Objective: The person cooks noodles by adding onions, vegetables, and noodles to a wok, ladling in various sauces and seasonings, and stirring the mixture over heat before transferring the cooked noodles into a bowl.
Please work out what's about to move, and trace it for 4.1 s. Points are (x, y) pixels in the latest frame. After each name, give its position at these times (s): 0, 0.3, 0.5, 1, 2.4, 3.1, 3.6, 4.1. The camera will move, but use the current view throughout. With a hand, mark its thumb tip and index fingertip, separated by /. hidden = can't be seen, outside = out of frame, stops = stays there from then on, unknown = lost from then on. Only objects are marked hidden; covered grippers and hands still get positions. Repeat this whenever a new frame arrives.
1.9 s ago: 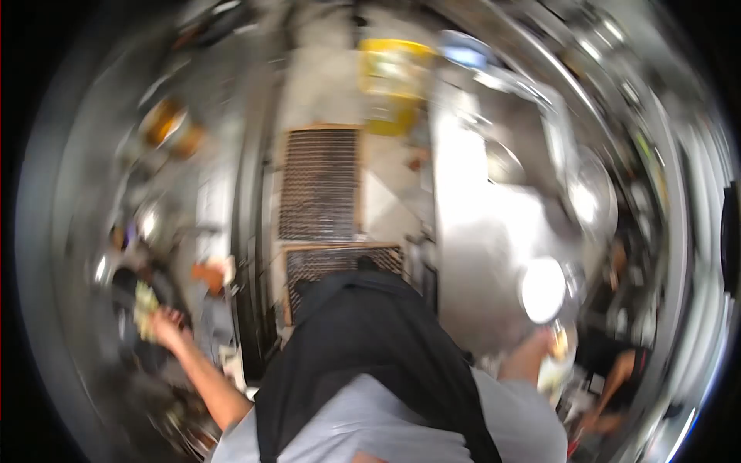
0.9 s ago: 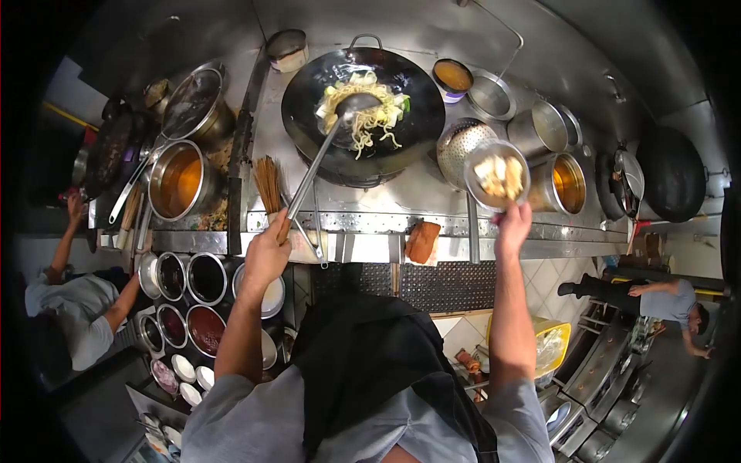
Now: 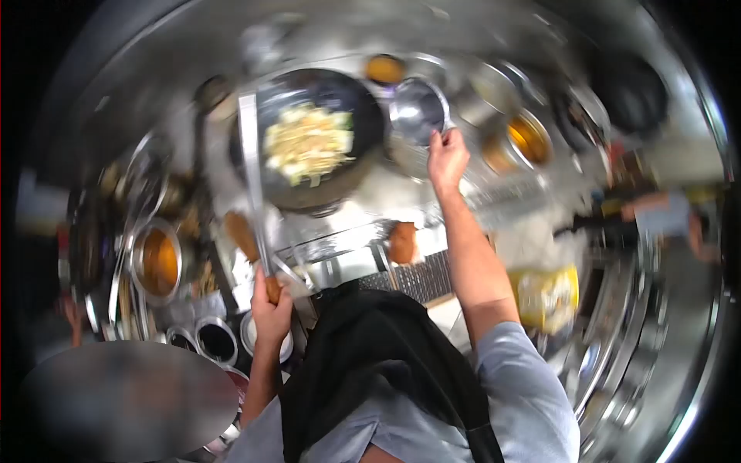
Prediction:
long steel ladle with wooden handle: (251, 162) (299, 145) (349, 148) (438, 196) (240, 428) (251, 429) (257, 440) (263, 440)
small steel ingredient bowl: (418, 111) (532, 324) (512, 408) hidden hidden hidden hidden hidden
small metal seasoning spoon: hidden hidden hidden hidden outside (231, 442) outside (254, 459)
left hand: (280, 288)/(258, 263) (317, 244)/(316, 226) (352, 246)/(351, 227) (446, 289)/(446, 278) outside (234, 451)/(233, 447) outside (254, 460)/(254, 460)
right hand: (433, 132)/(442, 144) (521, 338)/(518, 336) (503, 411)/(502, 407) (480, 268)/(468, 254) (298, 445)/(290, 435) (306, 444)/(297, 435) (298, 447)/(292, 439) (307, 449)/(300, 440)

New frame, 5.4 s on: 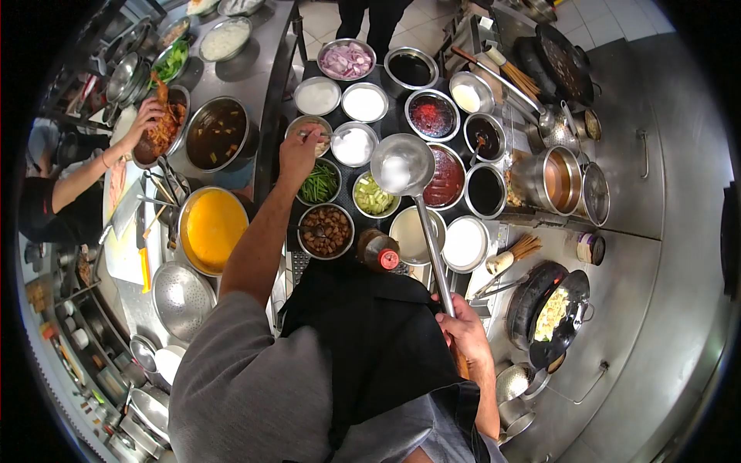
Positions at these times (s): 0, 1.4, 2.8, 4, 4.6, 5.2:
long steel ladle with wooden handle: (427, 231) (416, 230) (543, 336) (553, 368) (549, 363) (558, 356)
small metal seasoning spoon: (317, 137) (293, 143) hidden hidden hidden hidden
bottle with red cap: (379, 250) (379, 250) (379, 250) (530, 306) (583, 303) (589, 283)
left hand: (317, 131)/(318, 130) (283, 139)/(283, 138) (323, 213)/(334, 190) (525, 319)/(542, 282) (572, 316)/(584, 310) (583, 295)/(590, 293)
right hand: (437, 319)/(434, 301) (436, 312)/(429, 294) (516, 376)/(521, 362) (531, 387)/(537, 382) (530, 378)/(529, 373) (539, 365)/(538, 366)

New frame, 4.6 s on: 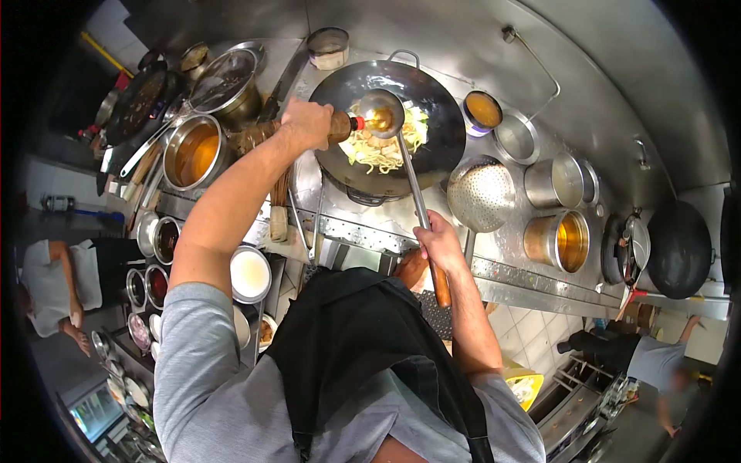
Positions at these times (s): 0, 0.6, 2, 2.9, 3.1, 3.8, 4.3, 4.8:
long steel ladle with wooden handle: (411, 179) (426, 142) (345, 219) (210, 288) (211, 288) (207, 290) (200, 290) (209, 284)
bottle with red cap: (299, 131) (261, 130) (255, 333) (223, 376) (222, 374) stops
left hand: (322, 147)/(322, 117) (283, 135)/(289, 115) (267, 332)/(230, 336) (229, 381)/(211, 376) (227, 380)/(212, 375) (227, 377)/(207, 372) (230, 377)/(210, 373) (256, 392)/(243, 387)
right hand: (416, 229)/(416, 220) (428, 183)/(434, 180) (401, 279)/(388, 259) (246, 323)/(242, 307) (245, 323)/(242, 307) (239, 324)/(238, 311) (236, 328)/(233, 313) (247, 315)/(245, 310)

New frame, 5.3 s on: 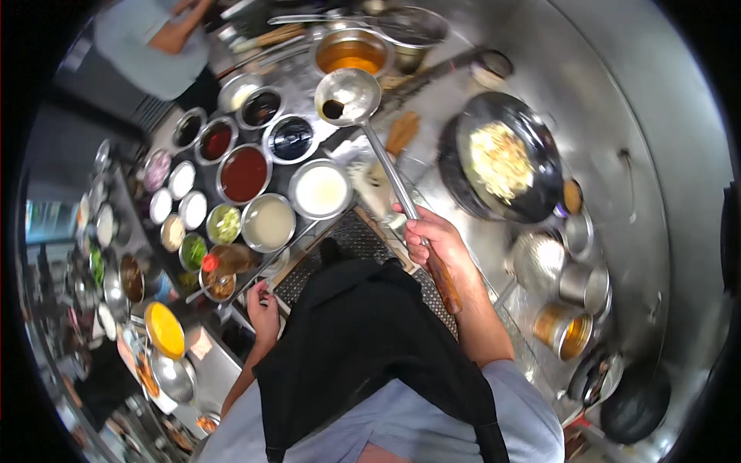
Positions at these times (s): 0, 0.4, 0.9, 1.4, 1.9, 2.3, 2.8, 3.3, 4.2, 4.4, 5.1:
long steel ladle with wooden handle: (384, 164) (521, 196) (536, 206) (416, 168) (156, 185) (160, 184) (161, 183) (156, 181) (474, 156) (493, 162) (511, 188)
left hand: (272, 297)/(265, 284) (310, 278)/(310, 266) (370, 276)/(373, 266) (393, 259)/(404, 223) (169, 224)/(169, 206) (172, 215)/(173, 204) (171, 214)/(173, 198) (166, 213)/(168, 199) (432, 201)/(440, 169) (456, 192)/(465, 165) (476, 226)/(484, 200)
right hand: (412, 224)/(397, 209) (512, 236)/(510, 226) (525, 236)/(529, 226) (397, 237)/(399, 198) (405, 310)/(409, 302) (409, 321)/(420, 313) (394, 308)/(406, 295) (406, 314)/(418, 303) (424, 354)/(437, 349) (433, 365)/(443, 362) (473, 319)/(483, 311)

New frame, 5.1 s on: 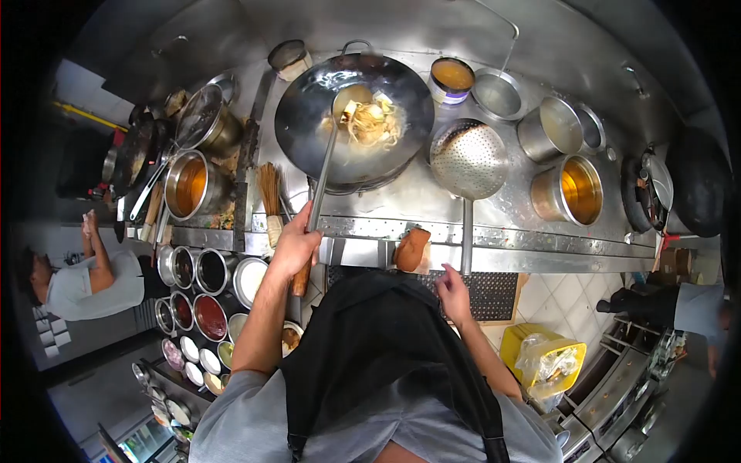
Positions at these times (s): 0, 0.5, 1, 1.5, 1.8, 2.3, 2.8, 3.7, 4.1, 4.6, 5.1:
long steel ladle with wooden handle: (325, 168) (297, 203) (296, 136) (279, 168) (283, 195) (299, 158) (511, 132) (528, 146) (524, 151) (523, 161) (412, 268)
left hand: (320, 235)/(317, 201) (261, 265)/(268, 228) (291, 178)/(286, 154) (227, 213)/(240, 186) (243, 253)/(249, 221) (300, 210)/(291, 188) (363, 260)/(363, 247) (389, 302)/(387, 292) (389, 320)/(387, 310) (376, 337)/(373, 327) (325, 361)/(323, 352)
right hand: (438, 281)/(443, 265) (322, 198)/(326, 196) (329, 196)/(331, 194) (331, 196)/(333, 195) (331, 195)/(332, 193) (339, 234)/(342, 220) (511, 183)/(515, 176) (538, 182)/(532, 180) (532, 181)/(526, 181) (537, 197)/(531, 195) (476, 341)/(453, 324)

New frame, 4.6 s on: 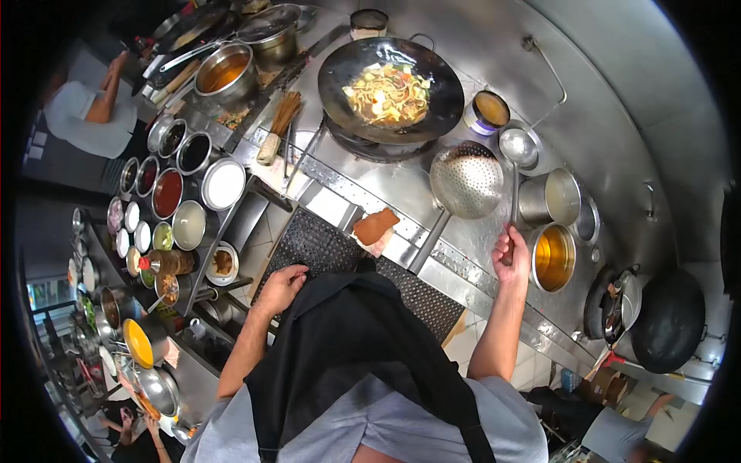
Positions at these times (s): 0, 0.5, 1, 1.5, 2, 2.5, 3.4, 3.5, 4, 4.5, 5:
long steel ladle with wooden handle: (515, 191) (375, 193) (216, 222) (225, 222) (191, 182) (195, 223) (200, 223) (199, 219) (206, 219) (208, 220) (195, 221)
left hand: (303, 279)/(305, 270) (244, 279)/(247, 270) (205, 289)/(208, 280) (201, 287)/(206, 279) (204, 227)/(208, 211) (206, 274)/(190, 248) (213, 277)/(196, 249) (211, 269)/(195, 241) (217, 271)/(199, 241) (215, 283)/(200, 250) (204, 275)/(189, 245)
right hand: (513, 228)/(508, 224) (402, 296)/(386, 273) (240, 287)/(243, 276) (249, 291)/(256, 269) (204, 275)/(206, 269) (236, 192)/(238, 195) stops

